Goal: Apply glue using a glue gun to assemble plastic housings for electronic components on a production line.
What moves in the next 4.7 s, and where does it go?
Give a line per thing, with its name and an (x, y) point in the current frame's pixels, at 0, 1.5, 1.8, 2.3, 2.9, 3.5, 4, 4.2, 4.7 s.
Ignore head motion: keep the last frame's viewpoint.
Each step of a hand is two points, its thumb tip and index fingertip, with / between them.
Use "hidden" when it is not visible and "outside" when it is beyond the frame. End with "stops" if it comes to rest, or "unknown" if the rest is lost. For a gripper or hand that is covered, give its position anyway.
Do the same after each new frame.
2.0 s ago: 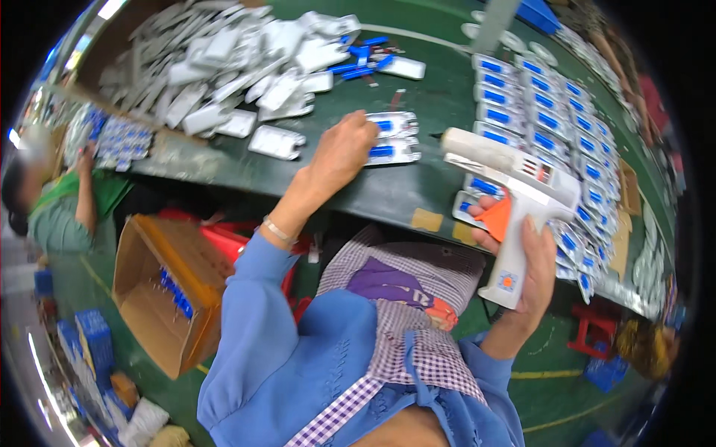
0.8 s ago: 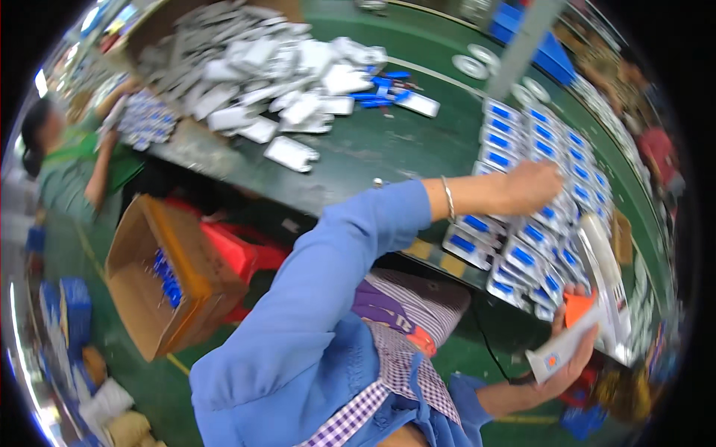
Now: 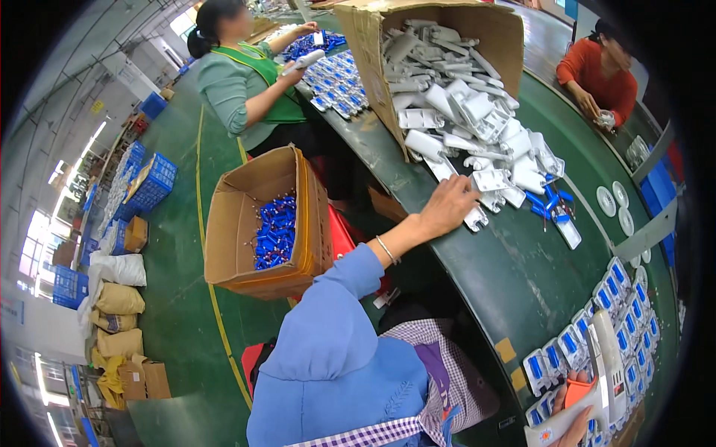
white glue gun with orange trigger: (601, 391) (594, 391) (594, 392) (586, 360) (564, 317) (575, 324) (577, 336) (578, 336) (579, 324)
white plastic housing: (471, 212) (519, 291) stops
blue battery with wire lead: hidden hidden (552, 212) (551, 218) (468, 250) (499, 251) (531, 263) (531, 268) (529, 269)
left hand: (476, 206)/(476, 199) (537, 243)/(536, 240) (545, 211)/(544, 207) (540, 219)/(533, 215) (481, 260)/(480, 242) (495, 257)/(495, 245) (529, 267)/(530, 256) stops
right hand: (580, 418)/(586, 399) (585, 412)/(586, 389) (581, 415)/(584, 392) (571, 377)/(571, 356) (552, 325)/(546, 314) (562, 332)/(555, 324) (564, 345)/(557, 332) (564, 347)/(558, 334) (564, 332)/(558, 321)

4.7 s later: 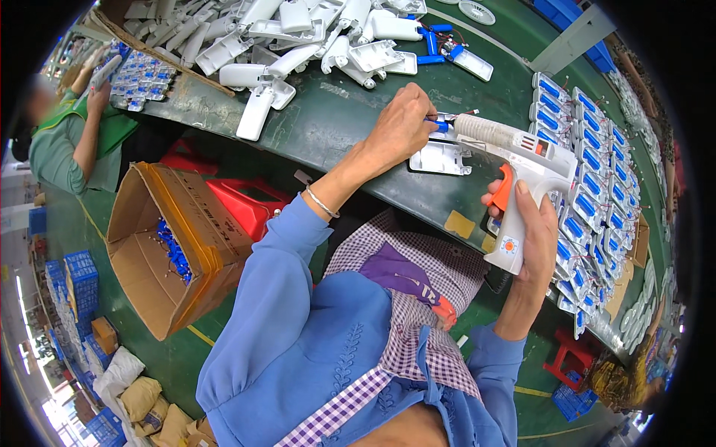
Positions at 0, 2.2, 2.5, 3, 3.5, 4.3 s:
white glue gun with orange trigger: (535, 165) (543, 184) (545, 198) (516, 197) (531, 205) (535, 210)
blue battery with wire lead: (431, 59) (403, 1) (387, 55) (361, 125) (357, 127) (381, 125)
left hand: (433, 124)/(428, 115) (401, 2)/(409, 21) (386, 57)/(384, 52) (358, 125)/(356, 118) (360, 132)/(352, 114) (380, 132)/(372, 119)
right hand: (521, 182)/(506, 169) (533, 210)/(516, 188) (535, 219)/(518, 194) (505, 224)/(490, 205) (518, 229)/(506, 212) (526, 232)/(511, 214)

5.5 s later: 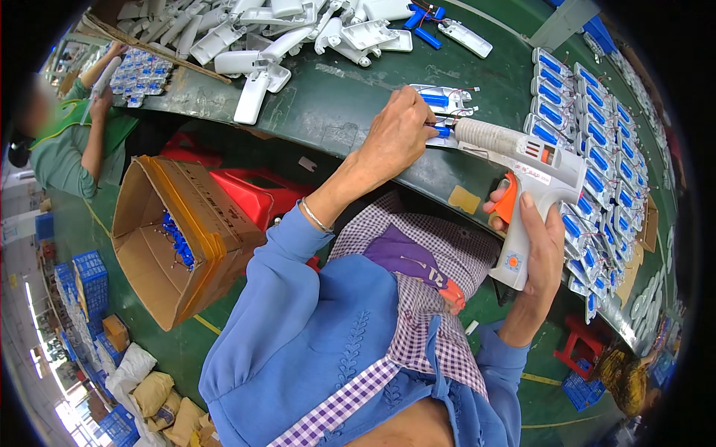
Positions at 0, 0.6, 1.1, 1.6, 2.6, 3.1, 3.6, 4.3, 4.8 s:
white glue gun with orange trigger: (539, 168) (543, 184) (553, 195) (618, 224) (623, 262) (616, 236) (609, 227) (604, 213) (603, 216)
white plastic housing: (441, 99) (441, 99) (448, 101) (455, 100) (508, 32) (513, 44) (507, 38) stops
white plastic housing: (440, 133) (440, 133) (444, 131) (453, 129) (503, 44) (508, 59) stops
blue battery with wire lead: (433, 99) (433, 99) (439, 101) (447, 99) (492, 55) (508, 41) (501, 36) stops
blue battery with wire lead: (437, 131) (437, 130) (437, 129) (443, 127) (496, 40) (503, 56) stops
white plastic housing: (465, 38) (465, 38) (465, 38) (465, 38) (465, 38) (465, 38) (460, 59) (467, 64) (459, 97)
white plastic housing: (366, 32) (366, 32) (366, 32) (366, 32) (366, 32) (366, 32) (366, 32) (470, 55) (458, 80)
left hand: (432, 131)/(427, 120) (432, 126)/(427, 117) (426, 114)/(421, 109) (420, 109)/(424, 107) (492, 24)/(487, 25) (490, 42)/(495, 39) (464, 84)/(461, 77) (467, 80)/(464, 82) (462, 114)/(461, 103)
right hand: (528, 194)/(512, 178) (533, 211)/(517, 194) (550, 221)/(530, 193) (617, 268)/(603, 219) (614, 301)/(606, 257) (613, 280)/(603, 240) (607, 268)/(596, 229) (605, 255)/(592, 217) (603, 256)/(590, 220)

